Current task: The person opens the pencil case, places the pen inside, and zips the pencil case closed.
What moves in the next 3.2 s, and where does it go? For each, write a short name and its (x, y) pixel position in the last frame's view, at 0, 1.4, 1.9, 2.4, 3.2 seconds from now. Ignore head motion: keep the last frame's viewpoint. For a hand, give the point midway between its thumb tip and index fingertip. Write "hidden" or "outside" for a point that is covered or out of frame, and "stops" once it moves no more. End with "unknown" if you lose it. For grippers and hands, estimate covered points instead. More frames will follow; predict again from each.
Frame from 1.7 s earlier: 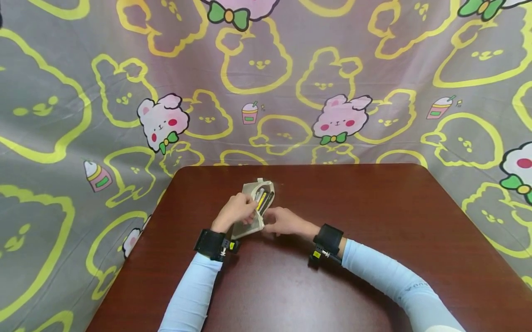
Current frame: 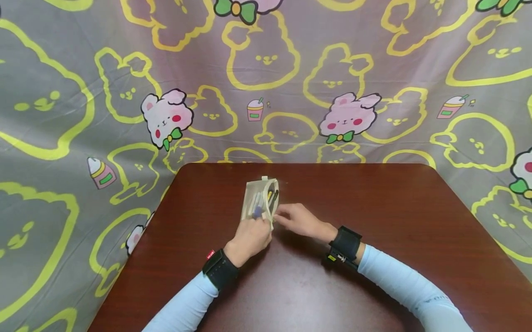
cream mesh pencil case: (260, 205) (262, 207) (263, 207) (264, 206) (272, 207)
left hand: (266, 230) (267, 240) (267, 243) (268, 243) (276, 245)
right hand: (274, 219) (278, 196) (280, 187) (281, 182) (291, 177)

